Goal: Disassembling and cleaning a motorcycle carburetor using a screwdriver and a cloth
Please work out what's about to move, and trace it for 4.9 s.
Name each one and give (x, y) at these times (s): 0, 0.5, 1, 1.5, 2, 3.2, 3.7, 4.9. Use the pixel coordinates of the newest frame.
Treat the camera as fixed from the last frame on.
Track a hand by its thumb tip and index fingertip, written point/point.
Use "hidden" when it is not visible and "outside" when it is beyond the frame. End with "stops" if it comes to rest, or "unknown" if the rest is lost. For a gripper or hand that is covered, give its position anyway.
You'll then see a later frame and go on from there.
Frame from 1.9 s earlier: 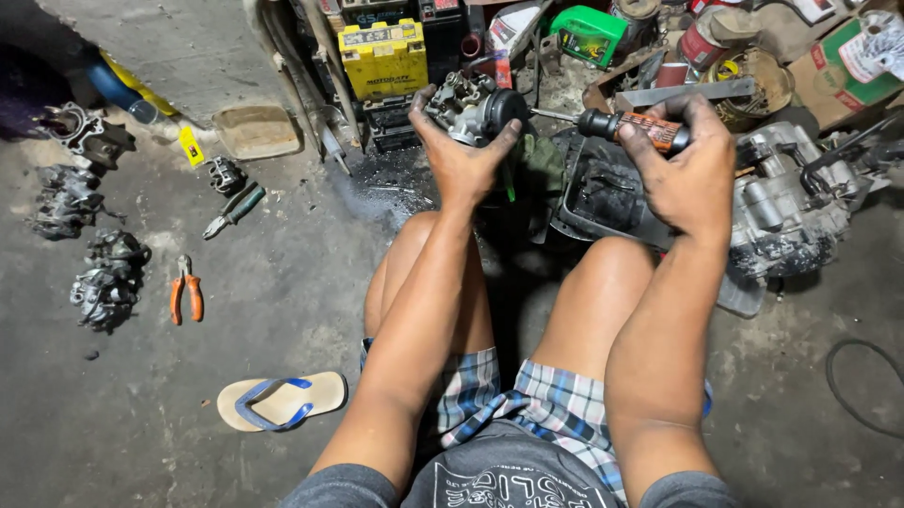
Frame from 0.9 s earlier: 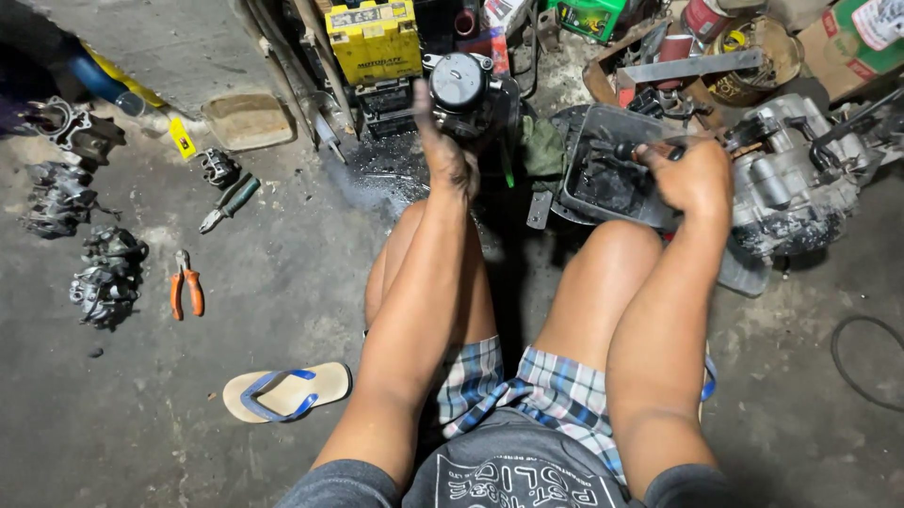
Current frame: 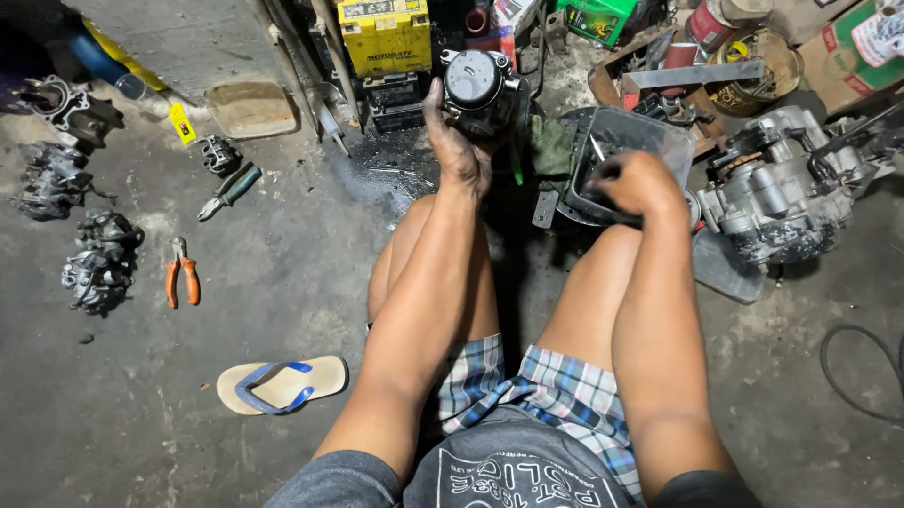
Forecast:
carburetor with black round cap: (476, 92) (477, 93) (479, 97) (483, 102) (510, 99) (526, 117) stops
left hand: (432, 89)/(458, 70) (431, 89)/(463, 68) (435, 85)/(463, 69) (437, 90)/(463, 77) (476, 96)/(489, 85) (517, 109)/(505, 99) stops
right hand: (596, 187)/(599, 181) (592, 192)/(597, 182) (588, 188)/(599, 182) (586, 189)/(602, 188) (598, 129)/(636, 80) (541, 121)/(558, 68) (545, 124)/(551, 67) (544, 126)/(540, 107)

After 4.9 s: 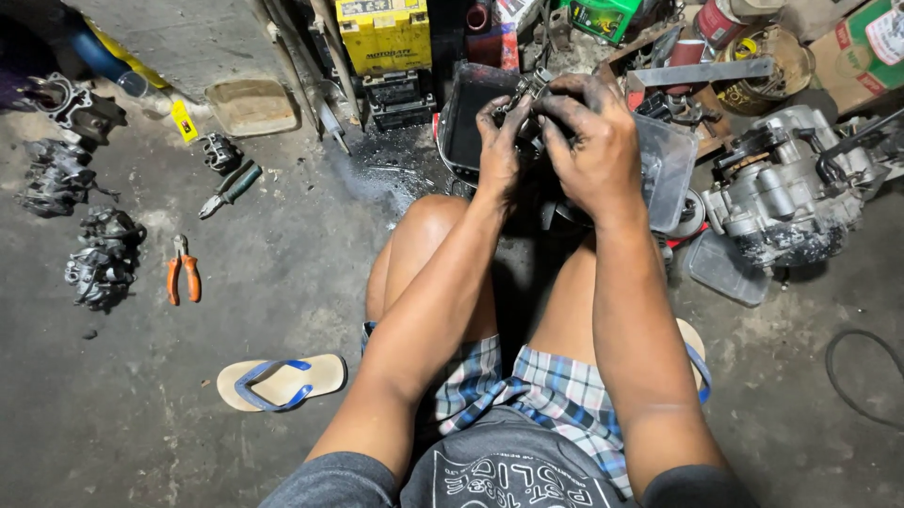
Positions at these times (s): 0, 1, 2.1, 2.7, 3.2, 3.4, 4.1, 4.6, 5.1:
carburetor with black round cap: (527, 113) (531, 115) (527, 109) (515, 98) stops
orange and black screwdriver: hidden hidden (615, 180) (668, 126) (619, 127) (616, 128) (613, 133) (618, 130) (636, 128)
left hand: (520, 111)/(510, 99) (529, 114)/(513, 101) (488, 104)/(501, 92) (492, 96)/(477, 86) (508, 100)/(481, 81) (512, 100)/(481, 80) (514, 105)/(481, 87) (525, 109)/(480, 82) (528, 111)/(476, 79)
right hand: (547, 125)/(543, 106) (554, 121)/(557, 102) (633, 206)/(638, 194) (677, 155)/(692, 112) (633, 160)/(644, 117) (630, 160)/(642, 113) (635, 176)/(628, 133) (645, 174)/(632, 128) (649, 145)/(680, 106)

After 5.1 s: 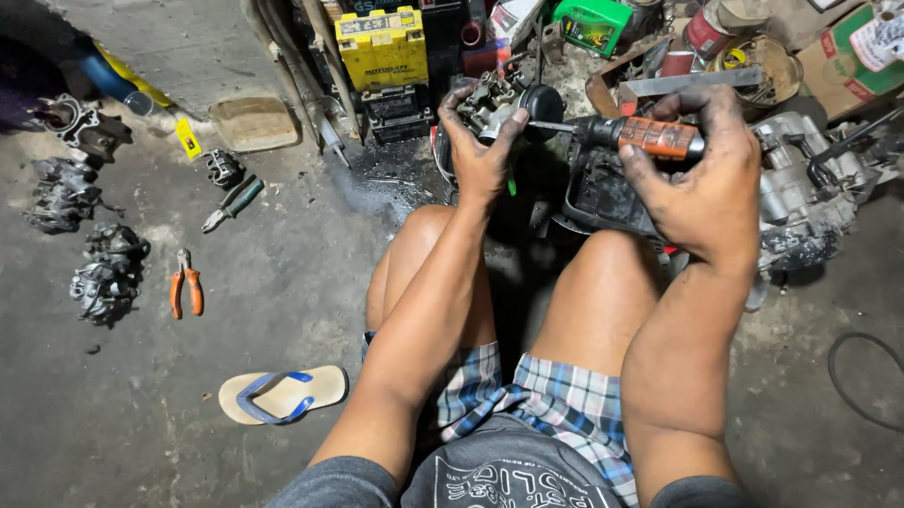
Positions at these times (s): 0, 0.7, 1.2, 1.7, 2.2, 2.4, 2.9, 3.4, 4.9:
carburetor with black round cap: (508, 110) (505, 105) (505, 105) (501, 100) (503, 97) (503, 98) (506, 104) (493, 97) (478, 97)
orange and black screwdriver: (626, 134) (626, 134) (631, 132) (637, 131) (644, 140) (647, 142) (643, 148) (686, 128) (635, 204)
left hand: (520, 119)/(469, 90) (519, 114)/(460, 86) (523, 117)/(461, 85) (529, 110)/(462, 87) (529, 112)/(455, 87) (530, 117)/(454, 90) (535, 122)/(459, 92) (477, 105)/(458, 94) (447, 106)/(459, 89)
right hand: (637, 150)/(665, 112) (640, 146)/(676, 98) (653, 117)/(677, 125) (638, 141)/(656, 127) (663, 131)/(662, 156) (645, 154)/(669, 133) (673, 135)/(665, 153) (713, 124)/(711, 136) (581, 143)/(595, 127)

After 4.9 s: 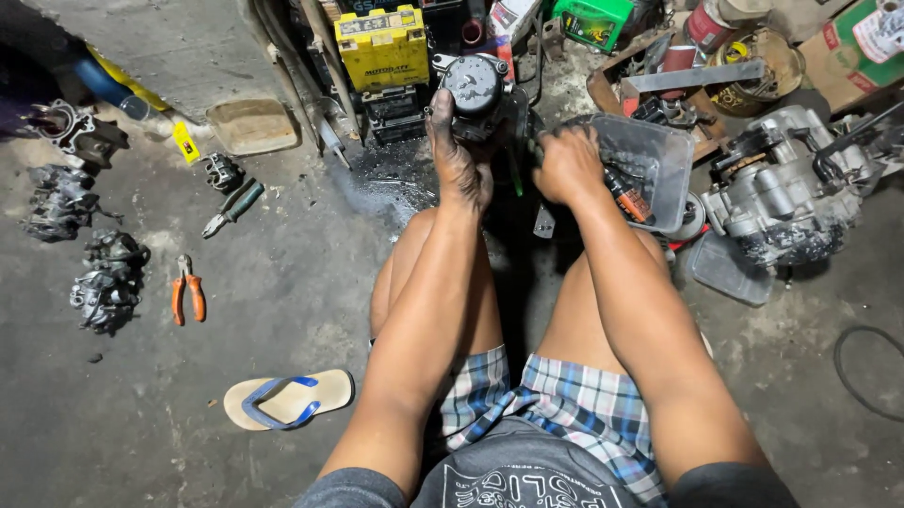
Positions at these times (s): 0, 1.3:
carburetor with black round cap: (472, 96) (511, 107)
green cloth rag: (542, 150) (585, 105)
left hand: (440, 105)/(452, 88) (511, 116)/(481, 87)
right hand: (577, 140)/(591, 123) (555, 123)/(582, 78)

